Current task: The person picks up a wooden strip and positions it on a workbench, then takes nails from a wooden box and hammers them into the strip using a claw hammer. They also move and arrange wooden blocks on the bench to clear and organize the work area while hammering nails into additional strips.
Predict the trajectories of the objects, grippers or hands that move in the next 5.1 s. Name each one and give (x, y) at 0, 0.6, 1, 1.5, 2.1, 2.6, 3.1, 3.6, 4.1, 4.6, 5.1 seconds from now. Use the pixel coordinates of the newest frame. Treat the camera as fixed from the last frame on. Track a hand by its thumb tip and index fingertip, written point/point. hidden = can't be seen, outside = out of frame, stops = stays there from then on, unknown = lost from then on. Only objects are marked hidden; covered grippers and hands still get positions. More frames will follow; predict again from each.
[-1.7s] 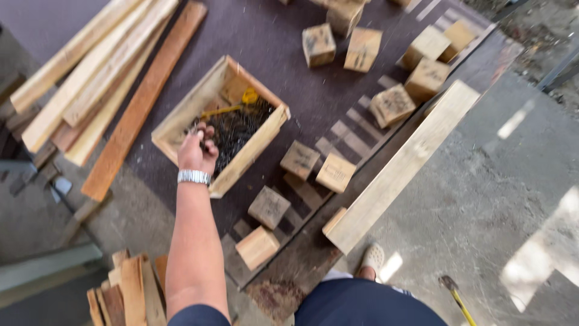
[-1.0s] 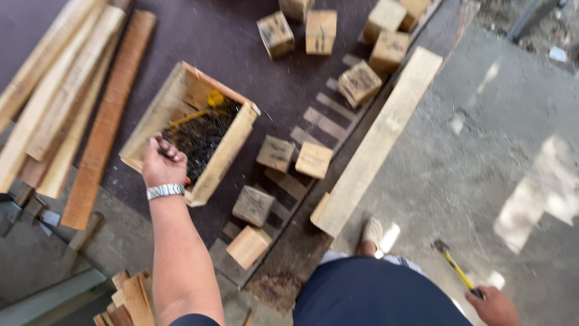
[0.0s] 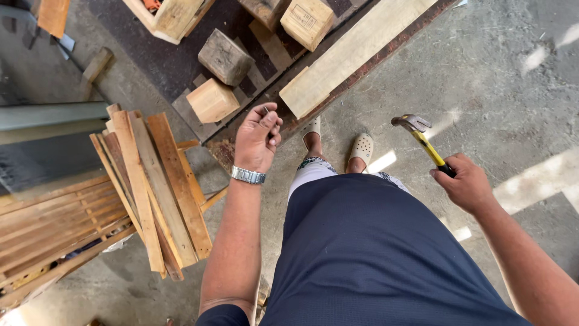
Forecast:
claw hammer with yellow and black handle: (425, 144) (389, 151) (352, 158) (327, 156) (314, 149) (314, 147) (327, 145) (320, 147) (330, 152) (326, 166) (337, 181)
handful of dark nails: (270, 125) (277, 116) (280, 101) (286, 107) (284, 108) (287, 109) hidden hidden hidden hidden hidden
left hand: (271, 114)/(273, 108) (278, 109)/(281, 107) (292, 106)/(296, 101) (294, 108)/(298, 106) (294, 109)/(297, 104) (294, 110)/(299, 107) (283, 96)/(296, 88) (298, 92)/(305, 69) (298, 92)/(306, 65) stops
right hand: (433, 173)/(443, 175) (394, 180)/(401, 177) (341, 188)/(342, 194) (316, 188)/(326, 188) (305, 182)/(316, 179) (306, 178)/(317, 173) (317, 177)/(326, 177) (310, 182)/(321, 175) (319, 184)/(318, 185) (310, 192)/(317, 186) (304, 190)/(311, 187)

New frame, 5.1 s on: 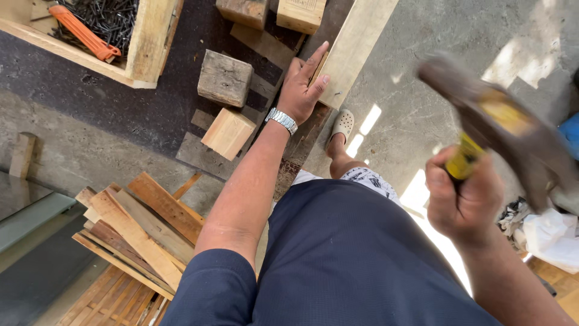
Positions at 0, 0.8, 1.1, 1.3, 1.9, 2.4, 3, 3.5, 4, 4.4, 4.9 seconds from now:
claw hammer with yellow and black handle: (478, 140) (364, 152) (351, 147) (354, 146) (390, 143) (439, 124) (472, 149) (378, 120) (395, 108) (402, 106) (412, 131)
right hand: (437, 167)/(438, 161) (386, 174)/(388, 161) (373, 168)/(376, 154) (374, 169)/(378, 153) (404, 176)/(405, 165) (426, 165)/(422, 159) (429, 161)/(425, 150) (392, 151)/(397, 151) (400, 148)/(407, 151) (402, 147)/(407, 150) (388, 141)/(395, 143)

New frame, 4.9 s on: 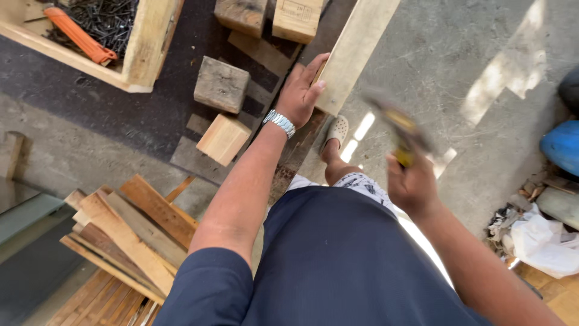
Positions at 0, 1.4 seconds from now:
claw hammer with yellow and black handle: (404, 140) (426, 103)
left hand: (323, 84)/(326, 54) (341, 85)/(314, 56)
right hand: (381, 150)/(387, 152) (447, 123)/(444, 119)

